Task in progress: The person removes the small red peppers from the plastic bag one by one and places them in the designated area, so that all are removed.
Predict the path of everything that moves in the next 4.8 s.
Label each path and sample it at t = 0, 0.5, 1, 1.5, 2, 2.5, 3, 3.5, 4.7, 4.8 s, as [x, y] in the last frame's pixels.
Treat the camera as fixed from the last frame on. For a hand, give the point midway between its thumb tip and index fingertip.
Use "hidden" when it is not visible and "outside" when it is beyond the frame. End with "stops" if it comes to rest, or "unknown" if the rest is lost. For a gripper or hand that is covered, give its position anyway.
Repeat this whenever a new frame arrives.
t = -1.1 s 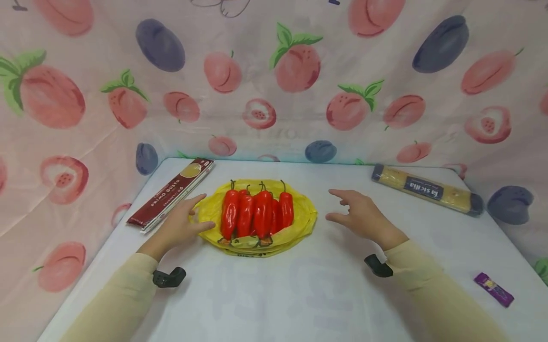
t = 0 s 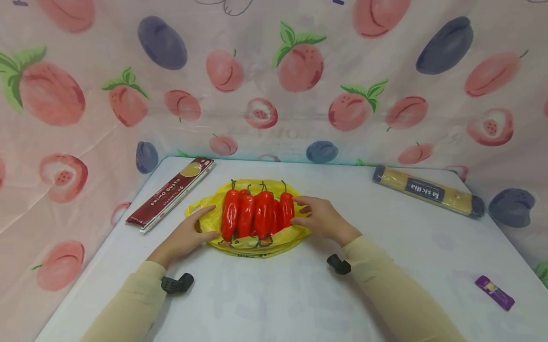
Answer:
red pepper: [288, 209] [288, 209] [286, 209] [286, 206] [293, 199] [315, 200] [348, 207] [373, 217] [399, 223] [399, 223]
right hand: [292, 211] [286, 210] [282, 209] [281, 207] [290, 195] [313, 195] [346, 203] [370, 213] [402, 219] [402, 219]

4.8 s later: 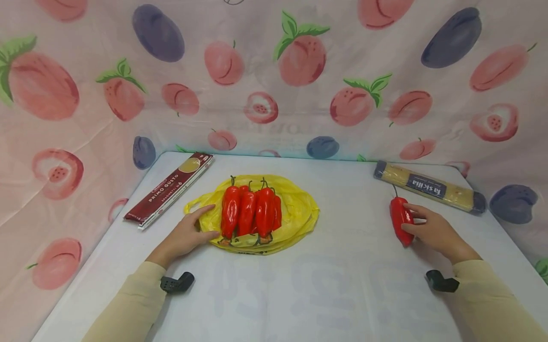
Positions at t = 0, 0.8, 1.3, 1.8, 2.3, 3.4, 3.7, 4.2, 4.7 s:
yellow plastic bag: [256, 217] [256, 217] [255, 217] [246, 215] stops
left hand: [220, 218] [220, 218] [217, 216] [207, 213] stops
right hand: [404, 215] [410, 216] [408, 215] [405, 214] [405, 214] [405, 197] [382, 189] [330, 195] [289, 202]

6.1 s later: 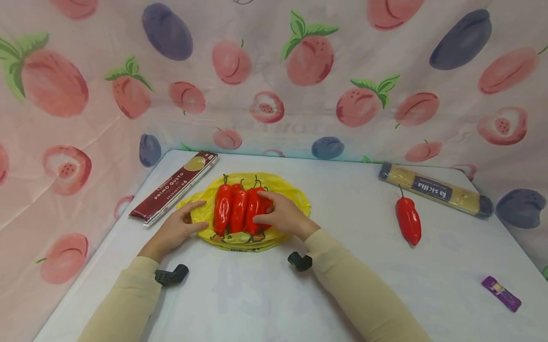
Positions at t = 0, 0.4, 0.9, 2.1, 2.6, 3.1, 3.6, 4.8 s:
red pepper: [255, 209] [254, 210] [253, 209] [257, 206] [280, 197] [319, 195] [346, 203] [374, 214]
right hand: [256, 205] [253, 207] [251, 206] [259, 202] [281, 193] [319, 192] [346, 201] [374, 211]

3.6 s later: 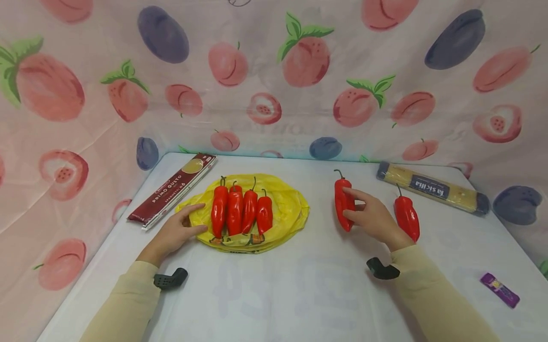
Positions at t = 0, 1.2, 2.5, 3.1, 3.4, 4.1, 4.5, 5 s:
red pepper: [344, 203] [373, 213] [377, 217] stops
right hand: [344, 201] [373, 210] [380, 212] [383, 210] [387, 200] [327, 194] [287, 198] [257, 204]

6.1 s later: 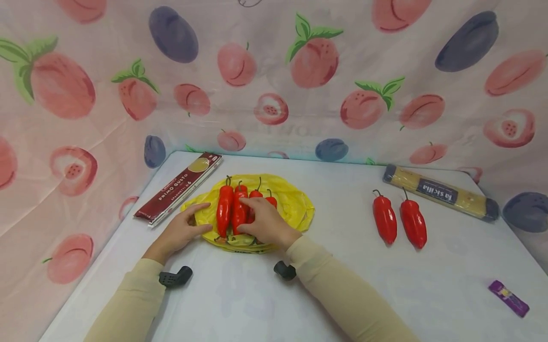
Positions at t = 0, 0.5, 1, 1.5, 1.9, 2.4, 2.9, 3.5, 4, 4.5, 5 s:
red pepper: [240, 213] [240, 213] [239, 213] [242, 211] [243, 211] [245, 208] [256, 205] [279, 201] [307, 199] [332, 202] [347, 209]
right hand: [240, 213] [238, 212] [236, 208] [239, 207] [239, 207] [242, 204] [253, 199] [277, 196] [306, 195] [332, 199] [348, 205]

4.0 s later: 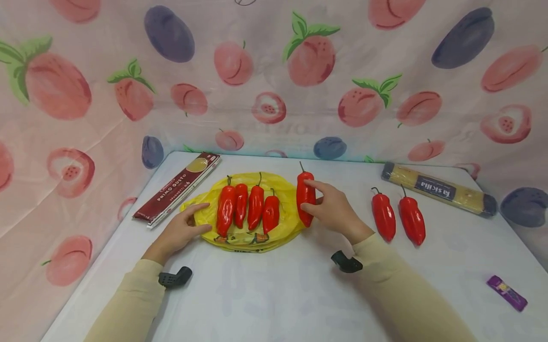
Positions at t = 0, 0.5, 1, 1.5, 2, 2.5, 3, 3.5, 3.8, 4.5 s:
red pepper: [306, 198] [330, 200] [346, 207] [354, 212] [357, 213] [355, 215] [356, 215] [358, 214] stops
right hand: [305, 193] [330, 197] [346, 203] [353, 207] [356, 208] [355, 211] [357, 210] [358, 211] [360, 211] [366, 200]

